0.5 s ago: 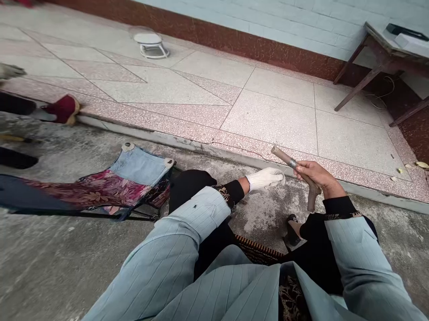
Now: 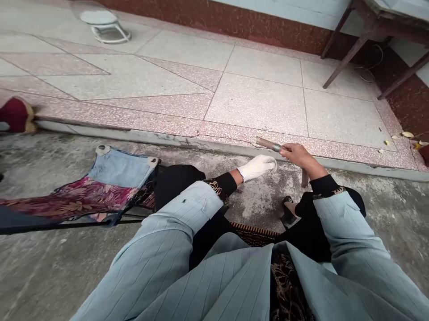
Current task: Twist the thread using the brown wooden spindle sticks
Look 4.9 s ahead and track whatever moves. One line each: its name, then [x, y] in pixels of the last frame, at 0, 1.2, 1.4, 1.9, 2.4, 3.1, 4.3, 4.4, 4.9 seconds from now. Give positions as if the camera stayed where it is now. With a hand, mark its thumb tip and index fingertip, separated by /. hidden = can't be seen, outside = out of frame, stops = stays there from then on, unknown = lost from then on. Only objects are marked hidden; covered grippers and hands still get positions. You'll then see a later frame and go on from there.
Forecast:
thick wooden stick with metal band: [284, 151] [285, 154] [283, 179] [292, 142] [283, 173] [289, 147] [282, 159] [282, 172] [292, 150]
left hand: [277, 165]/[275, 172] [276, 169]/[273, 173] [272, 171]/[272, 171] [281, 165]/[278, 174] [276, 176]/[272, 180] [278, 169]/[274, 175] [275, 173]/[270, 177] [274, 179]/[270, 181] [277, 162]/[275, 170]
right hand: [281, 153]/[281, 155] [284, 158]/[286, 159] [287, 181]/[288, 183] [288, 143]/[285, 141] [284, 177]/[285, 178] [286, 150]/[288, 153] [283, 163]/[284, 163] [283, 175]/[285, 176] [289, 152]/[288, 155]

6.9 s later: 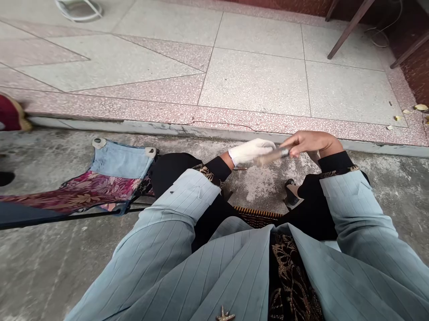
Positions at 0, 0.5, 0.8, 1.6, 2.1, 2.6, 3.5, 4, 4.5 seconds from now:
thick wooden stick with metal band: [288, 151] [287, 128] [283, 134] [294, 123] [276, 153] [284, 138] [279, 153] [292, 122] [282, 138]
left hand: [276, 151]/[274, 156] [276, 147]/[273, 154] [272, 149]/[268, 155] [276, 147]/[273, 155] [269, 157]/[265, 161] [274, 144]/[269, 153] [271, 155]/[265, 159] [275, 140]/[271, 150] [271, 151]/[267, 156]
right hand: [291, 157]/[283, 156] [282, 131]/[285, 133] [282, 138]/[283, 139] [290, 124]/[291, 129] [279, 157]/[280, 157] [282, 142]/[277, 142] [281, 158]/[285, 158] [292, 123]/[288, 126] [283, 142]/[284, 142]

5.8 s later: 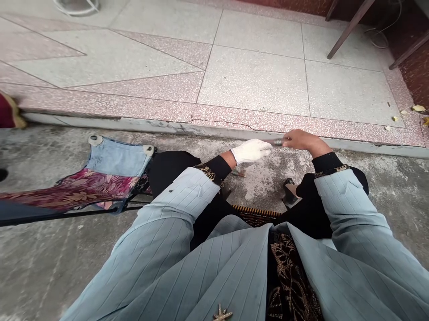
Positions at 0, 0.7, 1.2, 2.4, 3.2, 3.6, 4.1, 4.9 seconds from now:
thick wooden stick with metal band: [282, 142] [292, 122] [281, 157] [282, 159] [277, 145] [291, 141] [281, 135] [285, 126]
thin brown wooden spindle: [235, 173] [237, 169] [236, 174] [236, 177] [239, 178] [238, 178] [241, 185] [241, 185]
left hand: [270, 152]/[268, 156] [274, 148]/[271, 153] [270, 155]/[266, 158] [270, 161]/[268, 161] [264, 155]/[259, 158] [265, 145]/[263, 155] [268, 155]/[262, 162] [273, 154]/[266, 162]
right hand: [283, 146]/[283, 147] [286, 122]/[291, 127] [284, 163]/[283, 162] [287, 168]/[279, 167] [277, 149]/[278, 149] [292, 144]/[279, 143] [281, 140]/[280, 140] [280, 128]/[280, 130]

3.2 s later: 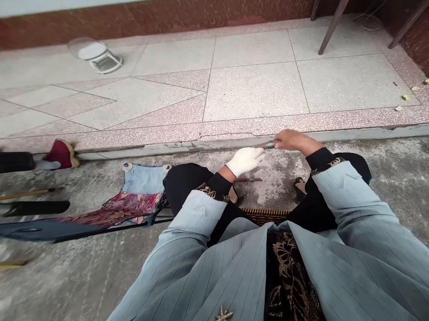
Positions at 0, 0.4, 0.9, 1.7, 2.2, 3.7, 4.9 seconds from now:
thick wooden stick with metal band: [275, 144] [281, 137] [277, 133] [278, 125] [278, 161] [273, 135] [277, 126]
left hand: [264, 155]/[260, 159] [259, 145]/[260, 155] [265, 154]/[262, 161] [269, 152]/[265, 161] [265, 155]/[263, 159] [258, 144]/[257, 152] [262, 146]/[262, 155]
right hand: [276, 147]/[277, 148] [281, 140]/[272, 141] [277, 139]/[277, 139] [273, 127]/[275, 129] [281, 167]/[280, 167] [272, 142]/[264, 138] [274, 128]/[270, 128]

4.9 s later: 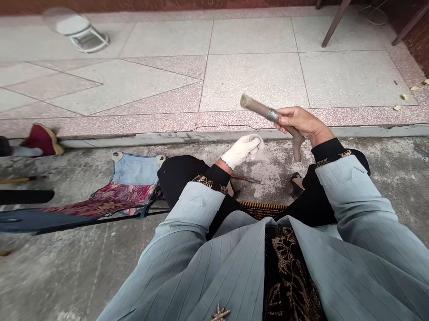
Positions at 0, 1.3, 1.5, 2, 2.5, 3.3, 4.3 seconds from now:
thick wooden stick with metal band: [280, 119] [279, 116] [276, 119] [274, 149] [281, 120] [278, 149] [277, 121]
thin brown wooden spindle: [243, 178] [245, 174] [244, 174] [245, 175] [244, 174] [245, 174] [237, 193]
left hand: [263, 139]/[262, 148] [269, 144]/[265, 153] [271, 146]/[266, 155] [264, 150]/[262, 156] [268, 143]/[266, 151] [265, 150]/[264, 153] [261, 142]/[267, 137]
right hand: [277, 121]/[272, 121] [273, 117]/[274, 121] [271, 123]/[271, 124] [278, 154]/[278, 154] [277, 124]/[274, 125] [280, 154]/[279, 154] [276, 124]/[276, 123]

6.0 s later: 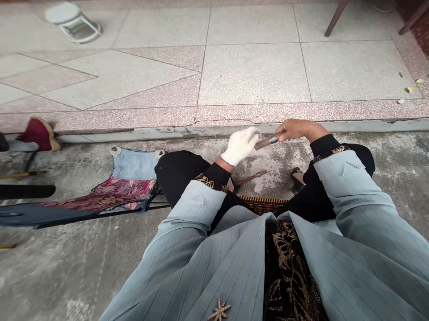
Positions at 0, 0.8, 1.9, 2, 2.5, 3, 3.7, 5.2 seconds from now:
thick wooden stick with metal band: [277, 137] [289, 103] [282, 109] [282, 109] [277, 141] [285, 106] [279, 149] [282, 134]
left hand: [256, 136]/[259, 135] [264, 140]/[267, 140] [257, 136]/[261, 137] [259, 138]/[263, 139] [259, 144]/[263, 146] [257, 132]/[259, 133] [257, 140]/[261, 141] [249, 134]/[252, 136]
right hand: [279, 142]/[274, 139] [285, 100]/[284, 102] [277, 108]/[276, 109] [277, 108]/[276, 109] [280, 147]/[276, 145] [282, 102]/[280, 105] [280, 150]/[275, 147] [284, 141]/[272, 138]

